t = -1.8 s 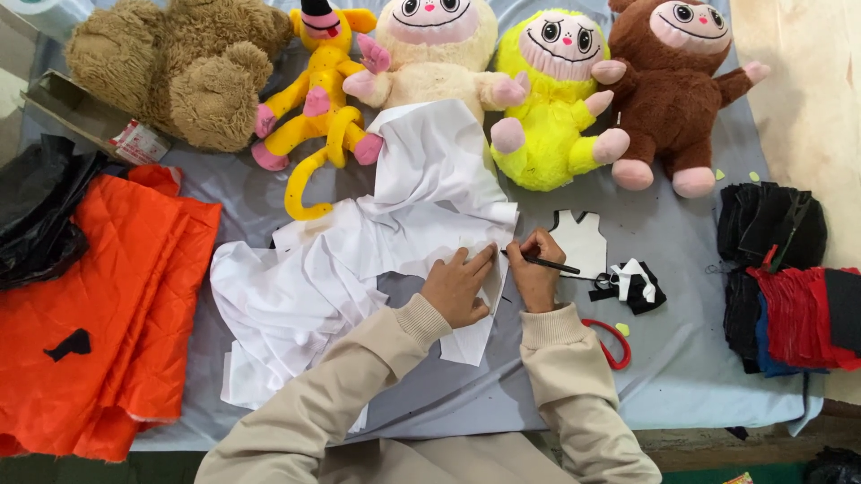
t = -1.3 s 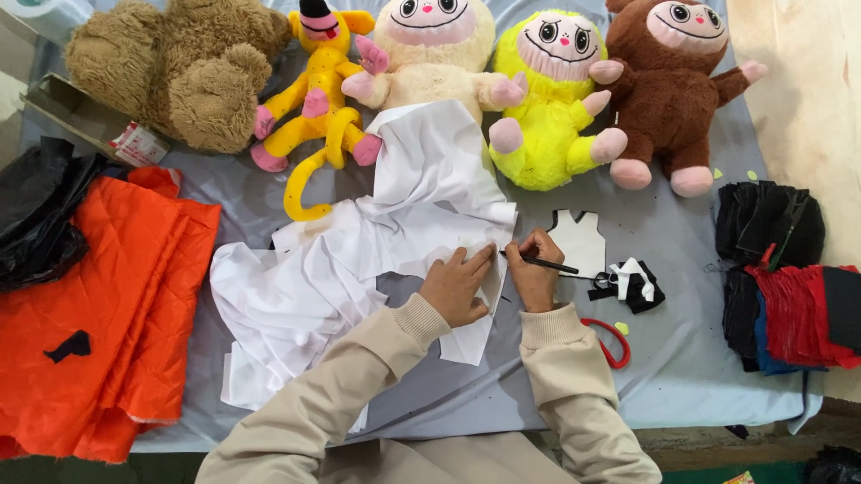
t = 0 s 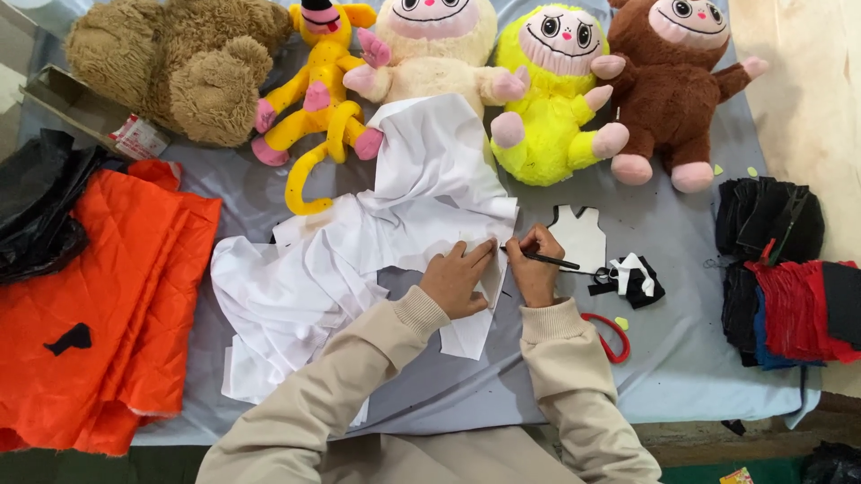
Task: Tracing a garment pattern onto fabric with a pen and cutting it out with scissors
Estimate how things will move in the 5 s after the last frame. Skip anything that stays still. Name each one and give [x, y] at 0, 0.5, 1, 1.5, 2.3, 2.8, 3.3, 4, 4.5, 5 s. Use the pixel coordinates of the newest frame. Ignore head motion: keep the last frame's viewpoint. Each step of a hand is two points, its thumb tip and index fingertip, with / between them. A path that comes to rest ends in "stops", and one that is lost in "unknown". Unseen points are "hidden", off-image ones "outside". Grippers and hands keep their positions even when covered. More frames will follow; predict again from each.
black pen: [541, 258] [539, 261] [537, 264] [538, 266] [538, 266] [538, 267] [538, 268] [539, 272] stops
right hand: [518, 240]/[524, 249] [515, 243]/[522, 251] [514, 248]/[521, 257] [514, 249]/[519, 258] [513, 249]/[520, 257] [513, 250]/[520, 258] [513, 252]/[520, 260] [515, 256]/[523, 264] stops

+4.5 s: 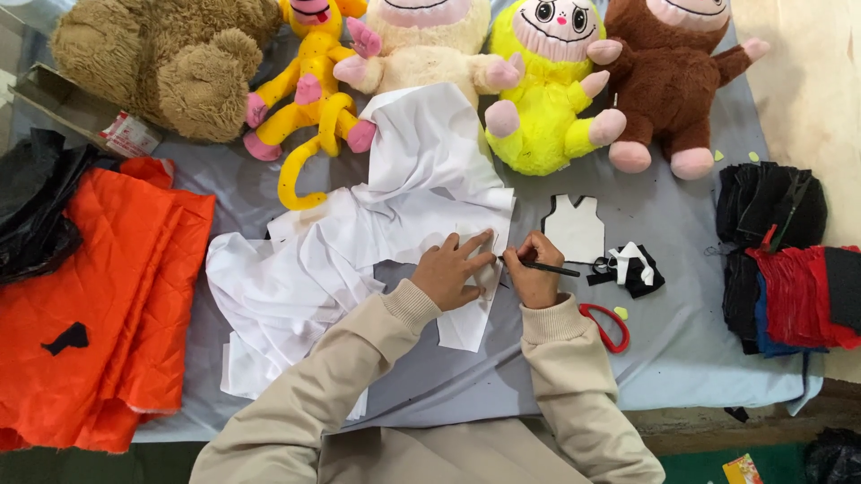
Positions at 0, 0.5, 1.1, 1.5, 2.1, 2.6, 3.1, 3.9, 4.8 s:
black pen: [538, 266] [538, 267] [540, 267] [540, 270] [541, 273] [540, 279] [538, 290] [535, 304] [556, 295]
right hand: [514, 248]/[521, 258] [514, 250]/[522, 258] [515, 250]/[522, 259] [517, 252]/[523, 260] [519, 257]/[524, 264] [516, 262]/[522, 270] [512, 273]/[519, 280] [506, 285]/[515, 295] [524, 282]/[531, 289]

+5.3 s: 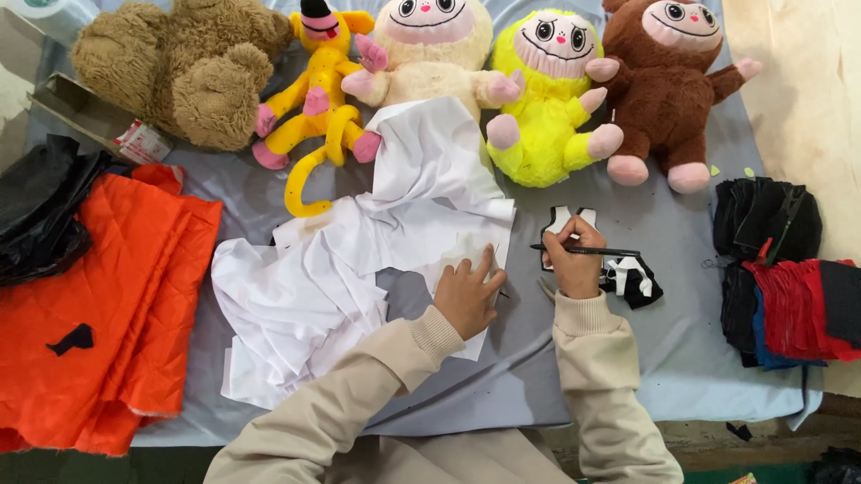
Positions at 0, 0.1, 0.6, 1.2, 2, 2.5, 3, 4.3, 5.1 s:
black pen: [585, 250] [579, 245] [544, 229] [536, 233] [533, 234] [539, 237] [543, 238] [517, 223] [513, 227]
right hand: [550, 238]/[558, 248] [545, 236]/[552, 243] [511, 227]/[520, 231] [504, 227]/[512, 231] [501, 227]/[510, 233] [507, 232]/[517, 237] [513, 233]/[519, 239] [483, 220]/[492, 228] [483, 219]/[492, 228]

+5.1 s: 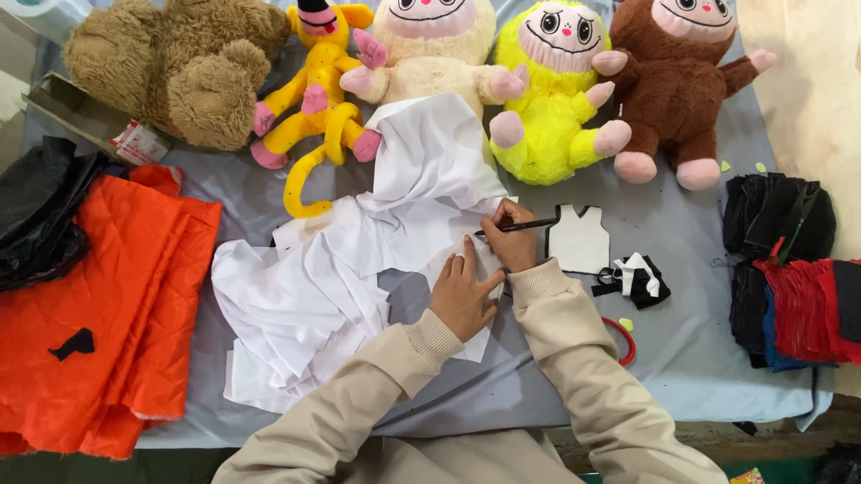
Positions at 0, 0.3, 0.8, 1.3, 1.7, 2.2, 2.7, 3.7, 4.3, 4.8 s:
black pen: [517, 227] [513, 227] [507, 234] [510, 231] [511, 227] [517, 221] [521, 216] [539, 211] [525, 219] [519, 220]
right hand: [486, 218]/[495, 228] [485, 217]/[495, 227] [482, 222]/[494, 233] [482, 228]/[495, 237] [483, 229]/[494, 235] [490, 224]/[501, 228] [494, 220]/[505, 224] [507, 210]/[517, 221] [496, 217]/[506, 225] [491, 223]/[501, 230]

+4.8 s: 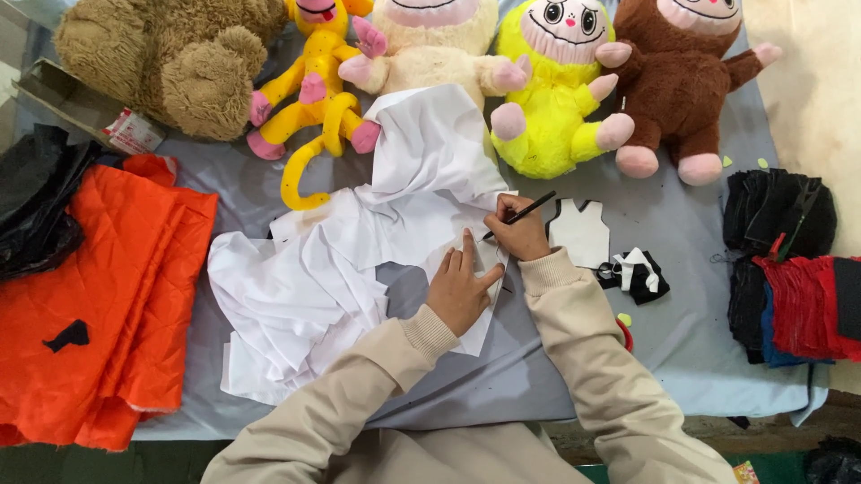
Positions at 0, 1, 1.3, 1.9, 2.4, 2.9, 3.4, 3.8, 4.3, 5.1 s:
black pen: [519, 215] [527, 210] [530, 209] [519, 209] [507, 207] [503, 207] [501, 208] [507, 209] [509, 205] [474, 214]
right hand: [491, 217]/[501, 225] [500, 210]/[510, 218] [495, 208]/[508, 218] [482, 196]/[489, 212] [471, 210]/[484, 210] [467, 207]/[481, 213] [464, 208]/[480, 213] [474, 212]/[486, 213] [475, 210]/[488, 213] [440, 230]/[456, 227]

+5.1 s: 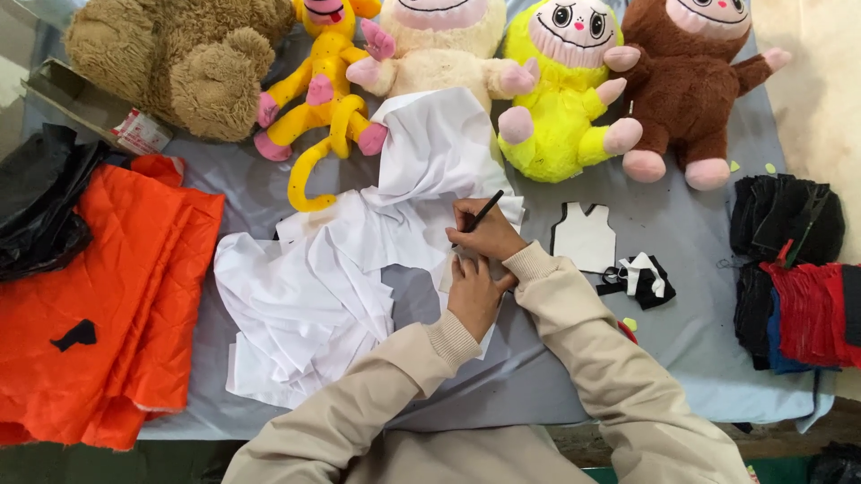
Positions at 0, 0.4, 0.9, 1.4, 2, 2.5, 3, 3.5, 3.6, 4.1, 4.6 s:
right hand: [445, 233]/[461, 230] [445, 234]/[461, 231] [450, 231]/[463, 229] [452, 230]/[465, 226] [459, 226]/[469, 223] [458, 223]/[471, 220] [468, 210]/[477, 213] [464, 211]/[474, 214] [464, 211]/[474, 215] [463, 216]/[473, 218] [459, 221]/[469, 222]

